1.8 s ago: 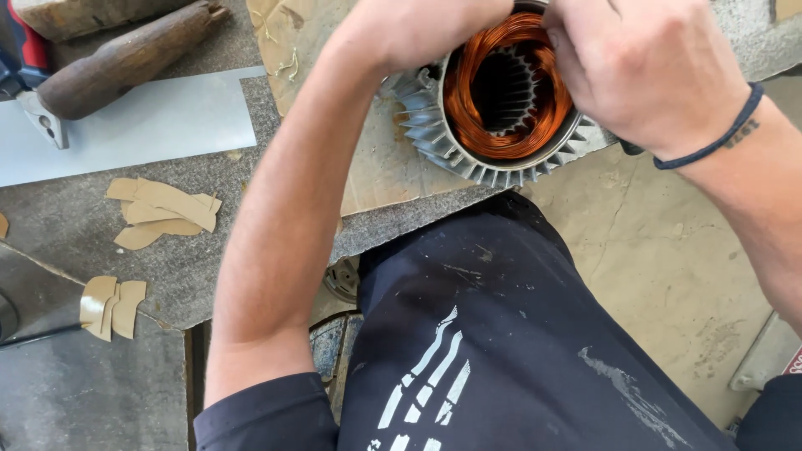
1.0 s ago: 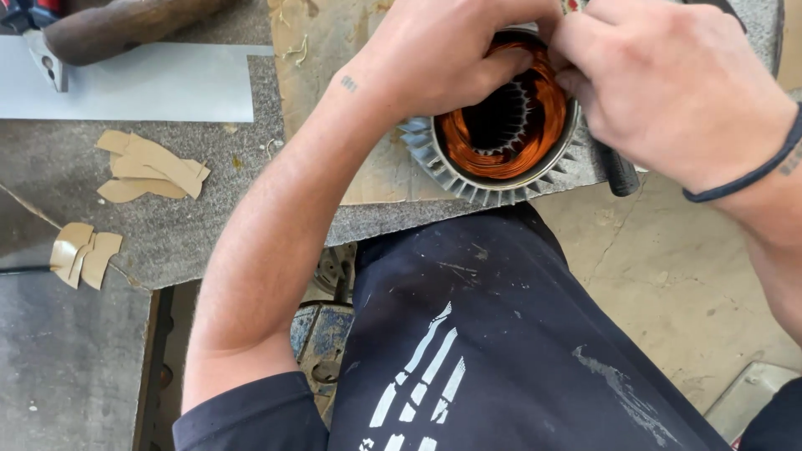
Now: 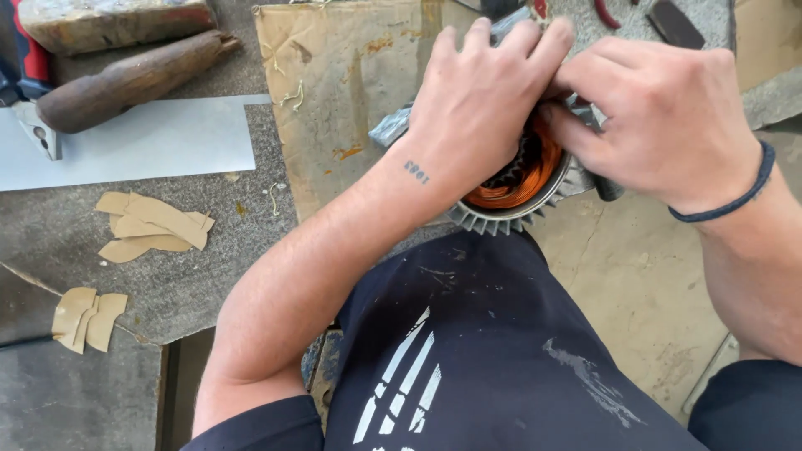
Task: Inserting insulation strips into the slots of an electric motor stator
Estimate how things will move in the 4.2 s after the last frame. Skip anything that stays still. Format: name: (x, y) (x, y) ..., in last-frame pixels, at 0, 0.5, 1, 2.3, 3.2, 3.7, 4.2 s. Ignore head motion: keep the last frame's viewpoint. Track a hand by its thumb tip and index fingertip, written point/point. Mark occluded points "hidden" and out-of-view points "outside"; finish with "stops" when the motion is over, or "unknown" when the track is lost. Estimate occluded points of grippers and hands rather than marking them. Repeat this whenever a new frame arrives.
left hand: (510, 87)/(548, 34) (543, 57)/(562, 26) (533, 65)/(562, 39) (467, 122)/(511, 40) (497, 107)/(507, 85) unknown
right hand: (562, 98)/(564, 92) (551, 96)/(562, 92) (556, 87)/(574, 95) (543, 76)/(570, 94) (570, 108)/(552, 96) (581, 91)/(569, 78) unknown

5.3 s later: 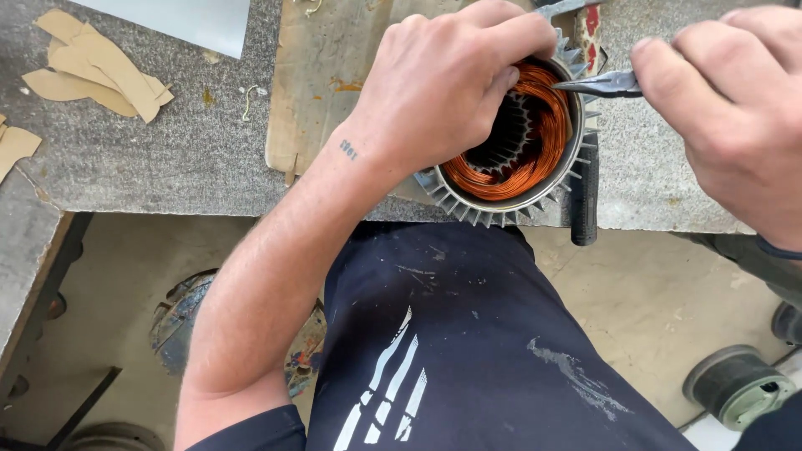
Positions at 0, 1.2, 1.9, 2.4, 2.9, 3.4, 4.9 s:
red-handled needle-nose pliers: (629, 84) (592, 82) (556, 94) (582, 83) (580, 88) (560, 94) (590, 96)
left hand: (503, 66)/(539, 54) (496, 71)/(548, 64) (495, 70)/(541, 65) (494, 73)/(539, 62) (497, 69)/(544, 59) (499, 69)/(544, 59) (520, 79)/(539, 62)
right hand: (680, 49)/(648, 40) (625, 70)/(597, 23) (579, 72)/(560, 30) (613, 83)/(591, 26) (612, 82)/(588, 27) (592, 82)/(557, 33) (605, 66)/(583, 40)

